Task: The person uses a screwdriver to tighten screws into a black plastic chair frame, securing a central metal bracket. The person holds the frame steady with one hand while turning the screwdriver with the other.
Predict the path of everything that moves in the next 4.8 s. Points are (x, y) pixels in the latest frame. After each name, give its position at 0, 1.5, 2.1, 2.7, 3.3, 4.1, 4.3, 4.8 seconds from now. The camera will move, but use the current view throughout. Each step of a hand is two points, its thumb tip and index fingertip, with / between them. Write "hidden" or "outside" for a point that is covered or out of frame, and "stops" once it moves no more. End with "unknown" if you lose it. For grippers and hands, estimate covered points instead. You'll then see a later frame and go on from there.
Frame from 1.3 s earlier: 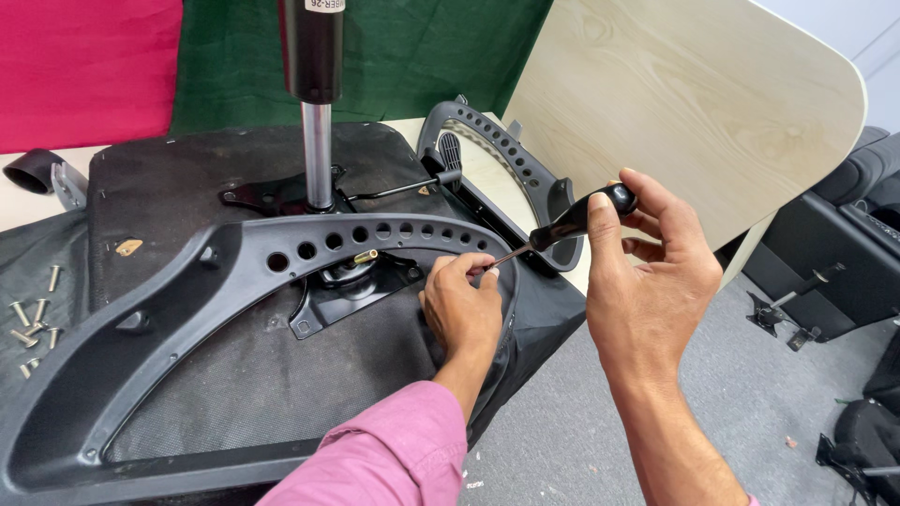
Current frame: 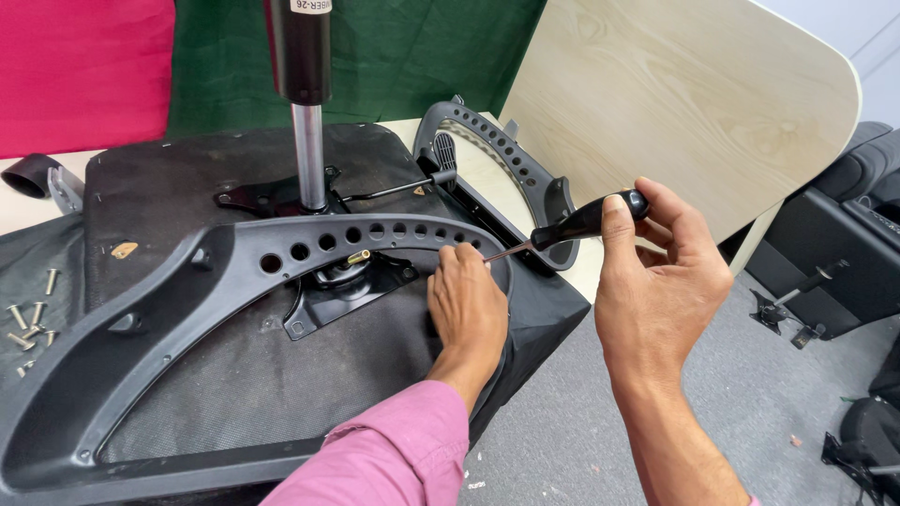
black-handled screwdriver: (574, 225) (345, 296) (444, 289) (493, 286) (550, 311) (573, 321) (622, 316) (613, 300)
black plastic armrest frame with holes: (247, 267) (408, 343) (408, 343) (408, 343) (408, 343) (267, 275) stops
left hand: (482, 262)/(475, 263) (279, 282)/(281, 274) (322, 291)/(322, 281) (344, 315)/(349, 307) (310, 289)/(305, 283) (475, 323)/(472, 307) (482, 337)/(474, 321) (491, 323)/(487, 307)
right hand: (613, 203)/(636, 183) (369, 255)/(400, 228) (472, 244)/(492, 232) (524, 247)/(532, 229) (596, 269)/(606, 241) (566, 310)/(612, 253) (618, 308)/(692, 254) (611, 290)/(663, 247)

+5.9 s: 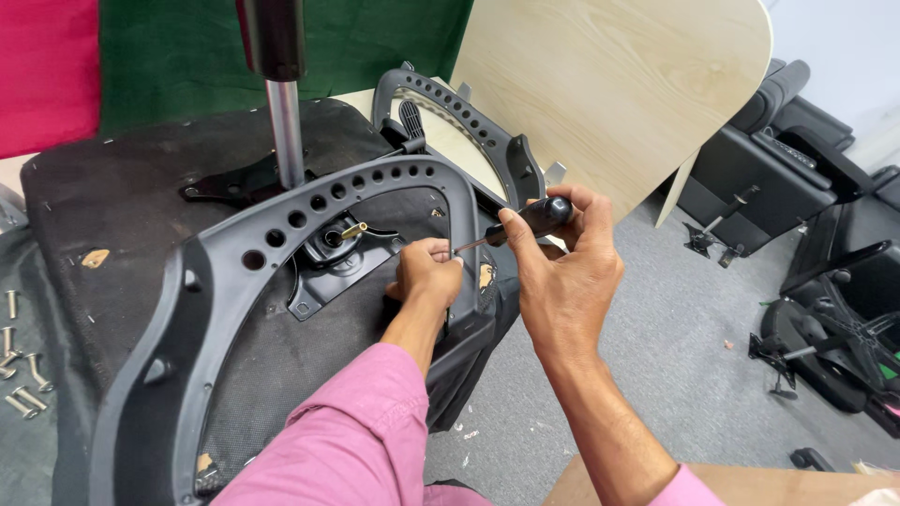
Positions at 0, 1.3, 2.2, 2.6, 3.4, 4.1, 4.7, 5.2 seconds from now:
black-handled screwdriver: (523, 224) (508, 218) (487, 205) (470, 198) (473, 194) (475, 200) (488, 195) (500, 213)
black plastic armrest frame with holes: (235, 270) (223, 324) stops
left hand: (462, 264)/(457, 255) (441, 253)/(433, 236) (441, 255)/(440, 240) (440, 253)/(441, 238) (440, 265)/(449, 237) (440, 264)/(446, 237) (443, 260)/(443, 240) (445, 259)/(437, 249)
right hand: (508, 214)/(550, 195) (504, 204)/(537, 182) (476, 196)/(503, 156) (459, 194)/(479, 144) (464, 202)/(460, 149) (485, 181)/(488, 158) (510, 179)/(522, 146) (516, 190)/(538, 183)

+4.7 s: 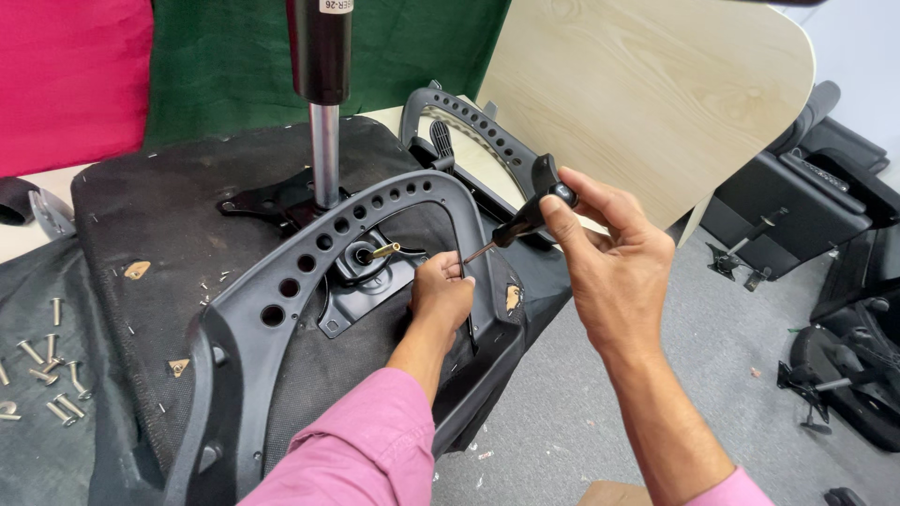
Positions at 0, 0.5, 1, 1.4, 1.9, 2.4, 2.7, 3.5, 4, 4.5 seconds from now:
black-handled screwdriver: (526, 221) (536, 238) (528, 233) (527, 229) (532, 225) (525, 233) (519, 231) (518, 226) (521, 233) (523, 223)
right hand: (550, 207)/(563, 174) (554, 217)/(575, 210) (553, 212)/(563, 194) (557, 206)/(576, 182) (562, 213)/(568, 182) (544, 216)/(564, 193) (537, 220)/(562, 195) (537, 199)/(556, 178) (542, 211)/(557, 193) (548, 202)/(568, 177)

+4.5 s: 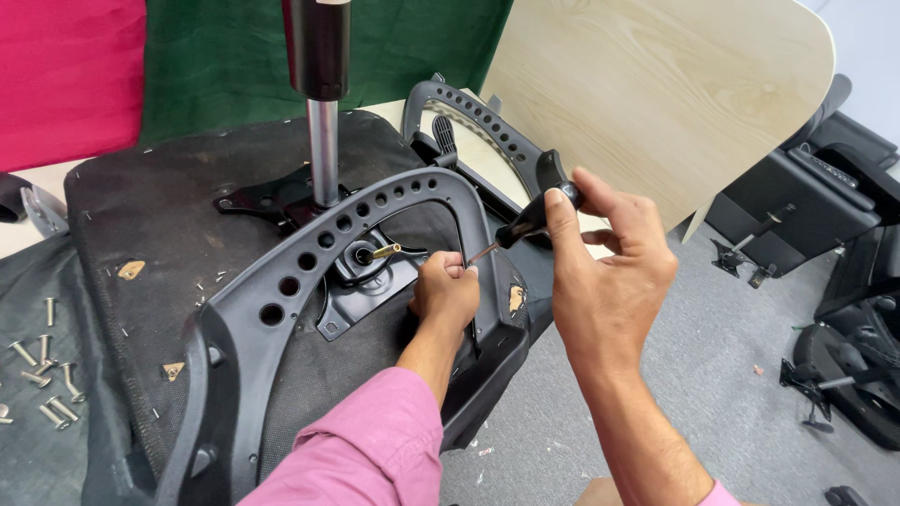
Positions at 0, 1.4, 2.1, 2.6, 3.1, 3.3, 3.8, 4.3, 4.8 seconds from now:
right hand: (555, 199)/(577, 173) (535, 205)/(554, 186) (527, 202)/(539, 174) (536, 195)/(549, 172) (536, 199)/(545, 174) (546, 196)/(559, 173) (542, 207)/(564, 176) (554, 214)/(561, 182) (542, 202)/(556, 174)

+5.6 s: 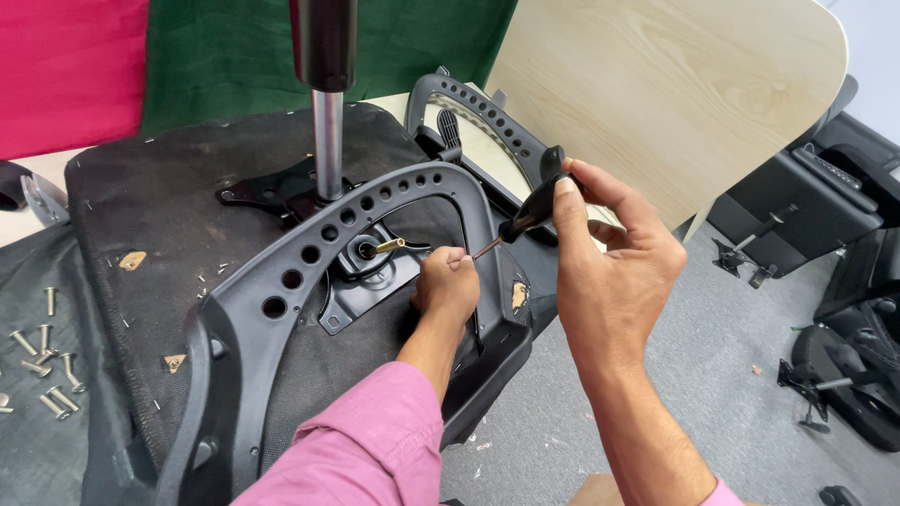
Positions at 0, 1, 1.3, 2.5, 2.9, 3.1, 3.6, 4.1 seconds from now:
right hand: (565, 187)/(569, 170) (559, 194)/(567, 176) (560, 198)/(572, 176) (548, 192)/(565, 186) (547, 198)/(561, 183) (552, 192)/(565, 170) (550, 198)/(562, 172) (558, 197)/(563, 179)

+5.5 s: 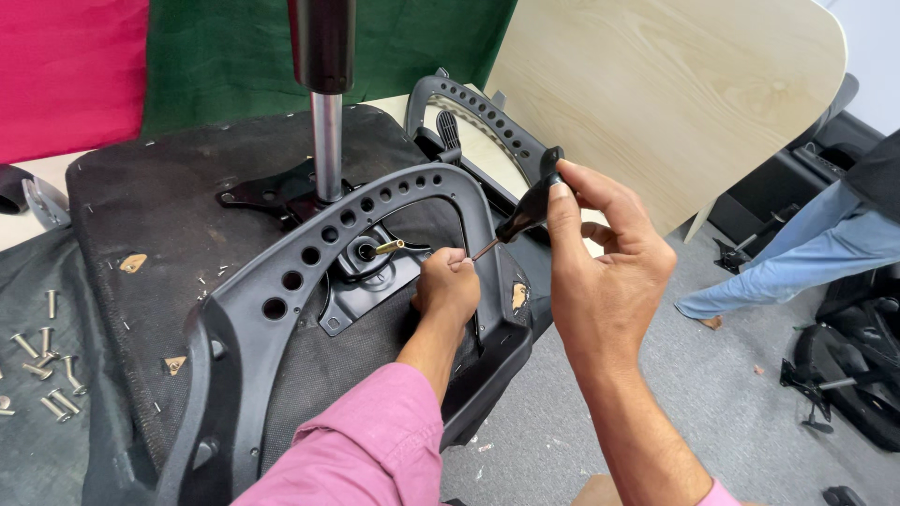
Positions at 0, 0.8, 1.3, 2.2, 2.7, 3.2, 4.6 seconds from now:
right hand: (558, 194)/(563, 174) (562, 187)/(569, 169) (558, 189)/(563, 164) (553, 188)/(558, 167) (543, 190)/(558, 172) (539, 187)/(556, 177) (547, 188)/(560, 184)

